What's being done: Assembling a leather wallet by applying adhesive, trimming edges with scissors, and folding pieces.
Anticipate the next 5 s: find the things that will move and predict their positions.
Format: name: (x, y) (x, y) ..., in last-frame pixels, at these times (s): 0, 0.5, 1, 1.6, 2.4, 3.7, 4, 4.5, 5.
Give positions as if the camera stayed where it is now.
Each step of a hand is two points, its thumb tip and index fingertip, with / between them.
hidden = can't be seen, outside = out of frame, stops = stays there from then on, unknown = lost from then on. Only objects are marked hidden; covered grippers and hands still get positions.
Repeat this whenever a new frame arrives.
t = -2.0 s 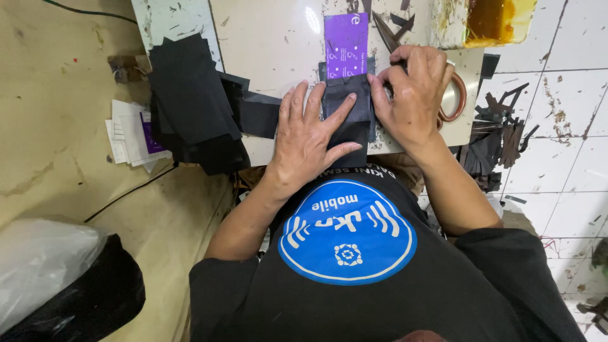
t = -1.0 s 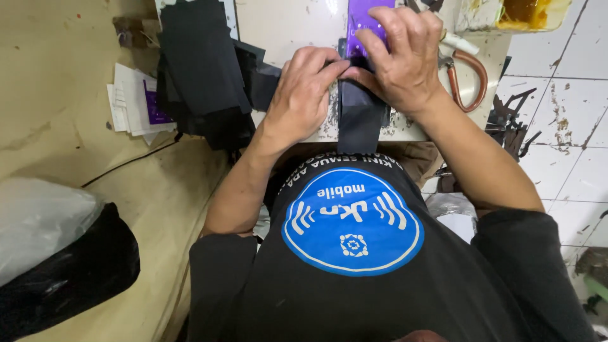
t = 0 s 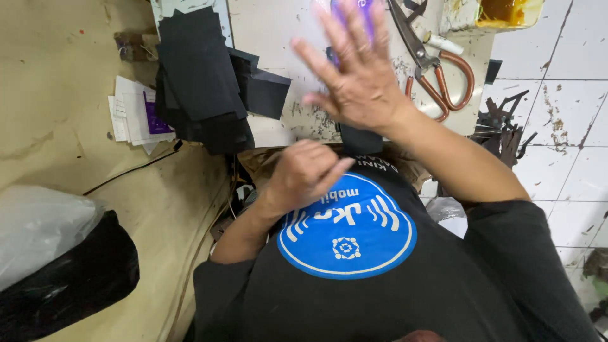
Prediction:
black leather wallet panel: (359, 136) (359, 136) (357, 99) (348, 125) (346, 126) (330, 116) (327, 99) (329, 113) (328, 121)
purple plastic card: (353, 21) (353, 21) (366, 20) (387, 70) (391, 75) (378, 66) stops
left hand: (352, 163)/(333, 174) (295, 115)/(295, 94) (348, 82)/(310, 42) (345, 122)/(340, 95) (353, 123)/(344, 119) (313, 110)/(315, 93) (314, 95)/(316, 90) (339, 107)/(322, 89) (325, 111)/(321, 104)
right hand: (300, 100)/(296, 40) (478, 14)/outside (388, 79)/(386, 61) (389, 55)/(400, 50) (413, 40)/(416, 52) (344, 101)/(345, 86) (349, 99)/(356, 76) (345, 111)/(345, 94) (416, 97)/(436, 68)

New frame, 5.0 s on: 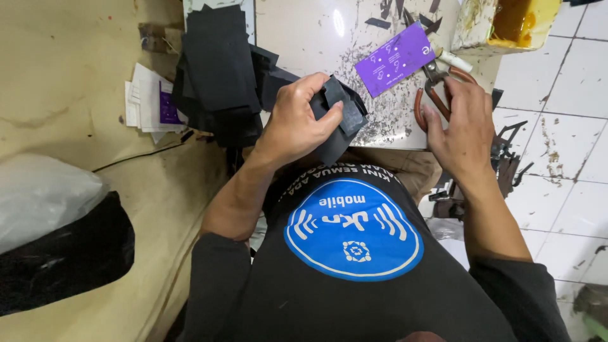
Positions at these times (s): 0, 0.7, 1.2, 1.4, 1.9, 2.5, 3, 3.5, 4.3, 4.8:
black leather wallet panel: (339, 118) (346, 111) (366, 131) (369, 118) (351, 111) (351, 115) (351, 116) (350, 117) (347, 120) (356, 125)
scissors with copper-colored handles: (434, 74) (462, 110) (450, 102) (460, 102) (406, 153) (401, 155) (402, 155) (404, 158) (402, 162) (392, 160)
left hand: (338, 108)/(334, 101) (347, 97)/(328, 100) (376, 121)/(377, 108) (375, 108)/(377, 95) (352, 98)/(346, 89) (352, 101)/(345, 91) (353, 101)/(345, 92) (349, 102)/(340, 97) (349, 104)/(337, 101) (357, 110)/(352, 109)
right hand: (423, 105)/(445, 78) (442, 146)/(456, 105) (466, 119)/(431, 109) (479, 120)/(440, 105) (400, 192)/(400, 153) (407, 177)/(393, 158) (407, 177)/(394, 159) (411, 175)/(397, 159) (410, 176)/(394, 161) (407, 174)/(377, 154)

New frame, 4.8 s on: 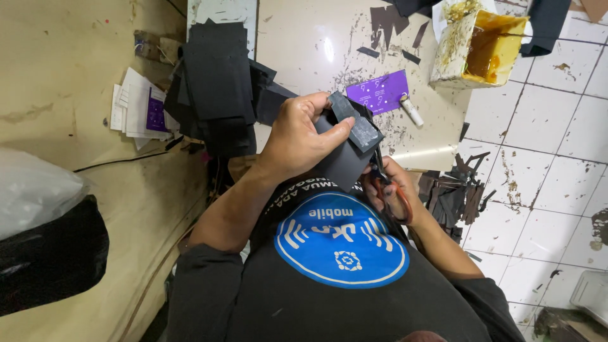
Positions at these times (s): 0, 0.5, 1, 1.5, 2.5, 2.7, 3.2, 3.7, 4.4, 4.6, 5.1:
black leather wallet panel: (350, 139) (348, 139) (306, 89) (293, 92) stops
purple plastic card: (378, 93) (378, 93) (378, 93) (378, 93) (378, 93) (378, 93) (378, 93) (386, 91) (352, 116) (351, 117) (397, 101)
scissors with copper-colored handles: (380, 174) (373, 177) (416, 161) (413, 159) (475, 141) (503, 134) (516, 116) (509, 132) stops
white glue applicator stick: (411, 111) (411, 111) (411, 111) (411, 111) (411, 111) (411, 111) (411, 111) (423, 97) (435, 68) (406, 59) (405, 63)
small dark leather offcut strip: hidden hidden (299, 67) (325, 103) (363, 158) (377, 139) (380, 144) stops
left hand: (352, 125)/(347, 124) (349, 125)/(344, 123) (302, 92)/(302, 84) (334, 156)/(332, 113) (368, 147)/(358, 173) (375, 151)/(387, 129) (370, 158)/(385, 140) (376, 139)/(372, 120) (342, 124)/(333, 132) (341, 125)/(334, 132) (296, 99)/(309, 72)
right hand: (394, 188)/(364, 169) (387, 188)/(364, 169) (419, 175)/(392, 154) (410, 186)/(387, 161) (417, 158)/(439, 134) (443, 140)/(456, 116) (424, 120)/(435, 112) (420, 106)/(422, 103) (444, 75)/(440, 69) (411, 73)/(424, 48) (421, 94)/(422, 94)

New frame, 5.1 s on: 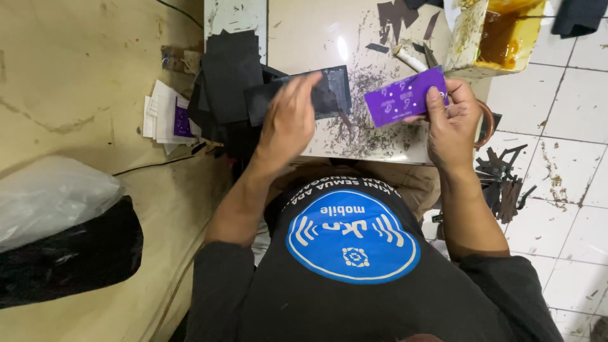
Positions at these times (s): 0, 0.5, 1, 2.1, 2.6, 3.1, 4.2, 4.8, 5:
black leather wallet panel: (298, 95) (317, 103) (330, 118) (326, 127) (323, 125) (321, 104) (323, 99) (323, 98) (315, 101)
purple plastic card: (407, 97) (409, 74) (392, 84) (385, 107) (379, 102) (375, 84) stops
left hand: (306, 101)/(317, 74) (328, 96)/(321, 83) (335, 110)/(338, 91) (337, 110)/(346, 97) (339, 93)/(355, 95) (334, 71)/(336, 53) (317, 95)/(322, 75) (341, 107)/(335, 77) (361, 143)/(355, 90)
right hand: (430, 89)/(432, 88) (429, 85)/(433, 82) (420, 82)/(416, 81) (407, 103)/(407, 94) (396, 98)/(397, 92) (357, 131)/(365, 122) (377, 144)/(374, 129) (405, 118)/(414, 125) (388, 138)/(392, 140)

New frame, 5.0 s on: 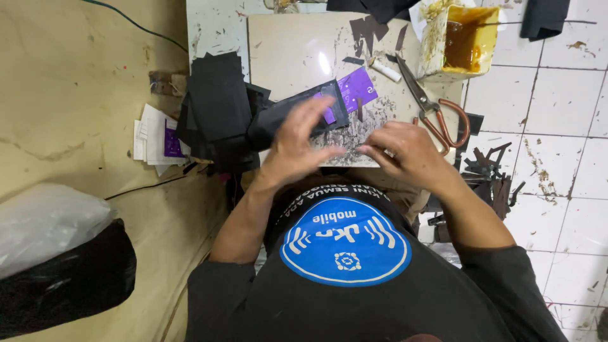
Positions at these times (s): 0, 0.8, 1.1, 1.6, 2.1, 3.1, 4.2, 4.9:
black leather wallet panel: (296, 114) (303, 112) (303, 113) (310, 113) (321, 110) (310, 111) stops
white glue applicator stick: (385, 70) (385, 70) (383, 70) (440, 58) (471, 18) (371, 88) (346, 87) (338, 92)
left hand: (343, 151)/(333, 101) (325, 126)/(309, 88) (316, 119)/(299, 84) (323, 129)/(317, 94) (330, 123)/(317, 90) (332, 125)/(318, 94) (333, 128)/(320, 95) (338, 133)/(319, 94)
right hand: (370, 145)/(374, 146) (381, 158)/(383, 156) (382, 78)/(401, 73) (448, 60)/(448, 50) (468, 19)/(476, 5) (377, 87)/(373, 72) (351, 81)/(350, 74) (342, 88)/(339, 84)

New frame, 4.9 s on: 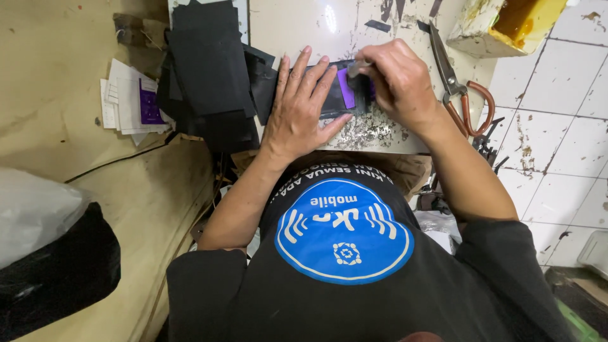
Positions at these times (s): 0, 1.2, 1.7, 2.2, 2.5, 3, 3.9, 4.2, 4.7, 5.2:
black leather wallet panel: (321, 92) (324, 90) (324, 91) (323, 92) (322, 92) (320, 109) (342, 98) (342, 98) (342, 101) (342, 104)
purple plastic card: (355, 85) (355, 85) (355, 85) (355, 85) (355, 85) (368, 74) (334, 32) stops
white glue applicator stick: (359, 67) (362, 100) (370, 106) (374, 90) (369, 89) (540, 68) (533, 14) (443, 103) (375, 72) (384, 102)
left hand: (353, 115)/(335, 67) (351, 116)/(334, 67) (353, 116)/(335, 69) (352, 119)/(334, 68) (352, 118)/(334, 68) (333, 107)/(325, 85) (309, 73)/(302, 31) stops
right hand: (364, 63)/(361, 58) (366, 95)/(360, 93) (375, 100)/(366, 104) (382, 88)/(374, 81) (387, 99)/(365, 85) (554, 65)/(559, 60) (554, 3)/(556, 18) (450, 99)/(452, 85) (384, 68)/(380, 57) (388, 99)/(388, 89)

